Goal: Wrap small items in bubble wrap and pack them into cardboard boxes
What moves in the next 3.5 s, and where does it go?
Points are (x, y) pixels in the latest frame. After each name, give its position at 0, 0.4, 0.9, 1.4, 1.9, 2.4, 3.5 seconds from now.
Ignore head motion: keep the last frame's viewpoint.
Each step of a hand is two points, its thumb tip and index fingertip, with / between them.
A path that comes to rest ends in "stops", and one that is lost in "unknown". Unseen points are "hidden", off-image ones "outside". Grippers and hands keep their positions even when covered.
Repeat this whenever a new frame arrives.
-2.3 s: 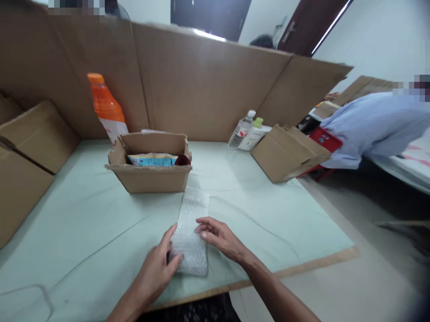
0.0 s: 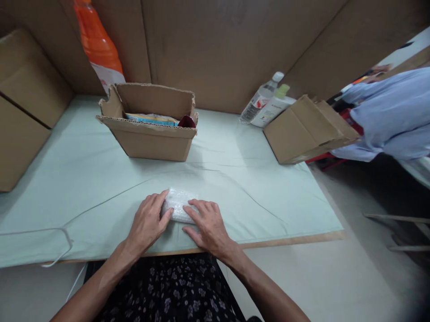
bubble wrap strip: (179, 205) (174, 211) (179, 206) (215, 129) (159, 124) (159, 124) (207, 176)
cardboard box with blue and white snack packets: (152, 128) (152, 128) (152, 128) (156, 126) (154, 124) (155, 127) (206, 175)
left hand: (169, 208)/(169, 193) (172, 209)/(160, 187) (172, 207)/(174, 186) (131, 141)/(136, 135) (132, 145)/(138, 139) (120, 150)/(88, 129) (175, 181)/(165, 174)
right hand: (185, 222)/(182, 207) (182, 221)/(182, 202) (187, 214)/(186, 211) (222, 145)/(222, 131) (167, 128)/(166, 128) (221, 116)/(221, 111) (227, 215)/(253, 171)

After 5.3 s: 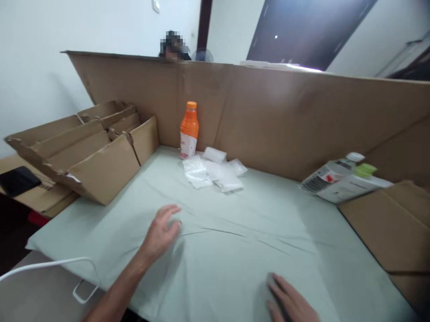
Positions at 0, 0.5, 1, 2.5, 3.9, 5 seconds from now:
cardboard box with white and purple packs: (102, 167) (104, 163) (137, 220) (202, 197) (211, 195) (211, 195)
bubble wrap strip: (214, 155) (214, 155) (214, 155) (251, 138) outside (247, 273)
left hand: (176, 220)/(179, 209) (98, 169)/(104, 164) unknown

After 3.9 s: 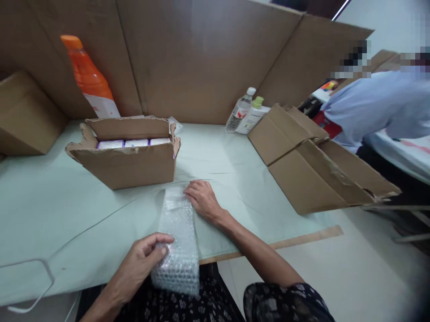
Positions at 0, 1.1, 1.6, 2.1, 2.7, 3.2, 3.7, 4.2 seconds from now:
bubble wrap strip: (178, 240) (192, 202) (189, 206) (183, 208) (178, 212) (179, 230) (194, 158) (148, 208)
left hand: (169, 246)/(170, 240) (173, 203)/(176, 201) (169, 235)/(179, 217) (173, 230)/(177, 214) (166, 220)/(155, 203) (173, 228)/(169, 206) (113, 165)/(90, 133) (152, 212)/(139, 196)
right hand: (188, 196)/(183, 193) (190, 244)/(186, 223) (194, 230)/(185, 225) (192, 233)/(185, 226) (188, 223)/(183, 213) (183, 233)/(182, 223) (204, 166)/(202, 159) (149, 216)/(147, 213)

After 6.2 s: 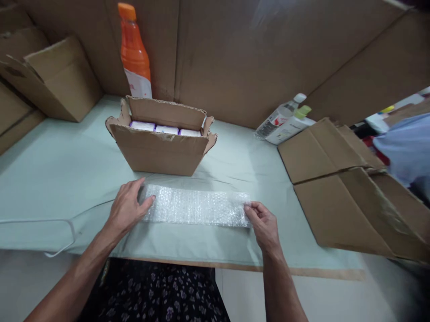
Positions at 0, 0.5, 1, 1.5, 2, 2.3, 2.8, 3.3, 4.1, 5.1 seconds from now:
cardboard box with white and purple packs: (163, 140) (163, 140) (163, 140) (163, 140) (163, 140) (163, 140) (163, 140) (163, 140) (163, 140) (222, 176)
bubble wrap strip: (195, 207) (206, 212) (189, 208) (177, 211) (180, 211) (183, 208) (170, 119) (165, 125) (168, 130) (225, 166)
left hand: (151, 195)/(147, 180) (157, 203)/(160, 193) (171, 204)/(169, 193) (157, 202)/(158, 190) (155, 208)/(155, 190) (155, 197)/(155, 182) (136, 103)/(144, 94) (143, 111)/(150, 109) (167, 118)/(156, 134) (188, 182)/(181, 169)
right hand: (244, 205)/(246, 206) (260, 204)/(260, 205) (171, 223)/(172, 218) (192, 211)/(190, 206) (204, 207)/(206, 210) (216, 202)/(218, 201) (203, 117)/(199, 116) (200, 128)/(195, 130) (186, 130)/(181, 137) (253, 203)/(252, 199)

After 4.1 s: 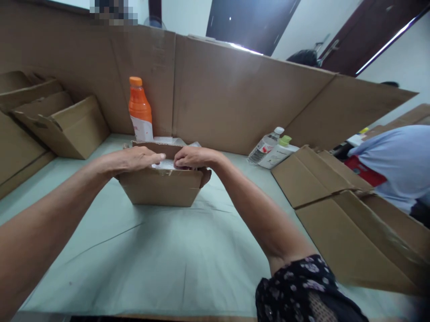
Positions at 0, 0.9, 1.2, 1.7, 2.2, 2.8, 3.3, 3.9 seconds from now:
cardboard box with white and purple packs: (165, 178) (222, 206) (276, 230) (299, 192) (305, 182) (285, 173) stops
bubble wrap strip: (166, 165) (220, 196) (268, 216) (302, 184) (309, 179) hidden hidden hidden
cardboard box with red snack packet: (71, 127) (71, 127) (71, 127) (71, 127) (71, 127) (71, 127) (61, 120) (80, 136)
left hand: (165, 156)/(155, 168) (185, 214)/(178, 200) (226, 217)/(221, 204) (270, 198)/(254, 175) unknown
right hand: (182, 164)/(177, 170) (252, 234)/(251, 229) (292, 278)/(296, 278) (287, 228)/(298, 219) (283, 217)/(287, 209) (265, 220)/(261, 213) (194, 229)/(188, 214) (194, 228)/(188, 214)

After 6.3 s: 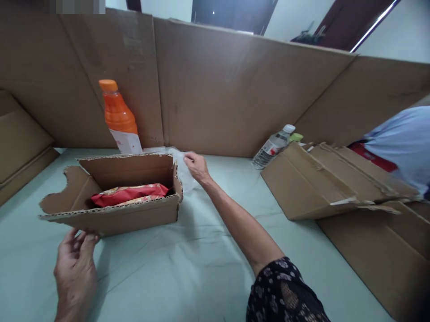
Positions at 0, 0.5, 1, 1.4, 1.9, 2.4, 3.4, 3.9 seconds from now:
cardboard box with red snack packet: (121, 199) (124, 199) (125, 200) (140, 191) stops
square bubble wrap sheet: (183, 168) (235, 189) (215, 276) (215, 276) (215, 276) (206, 284) outside outside
left hand: (94, 229)/(80, 222) (94, 232)/(88, 223) (98, 236)/(90, 225) (121, 241)/(106, 208) (150, 261)/(149, 242) (163, 257)/(160, 256) outside outside
right hand: (185, 160)/(180, 159) (280, 194)/(271, 186) (220, 241)/(210, 223) (184, 218)/(181, 199) (252, 254)/(246, 240) (236, 252)/(235, 249) outside/(213, 317) (218, 304)/(214, 301)

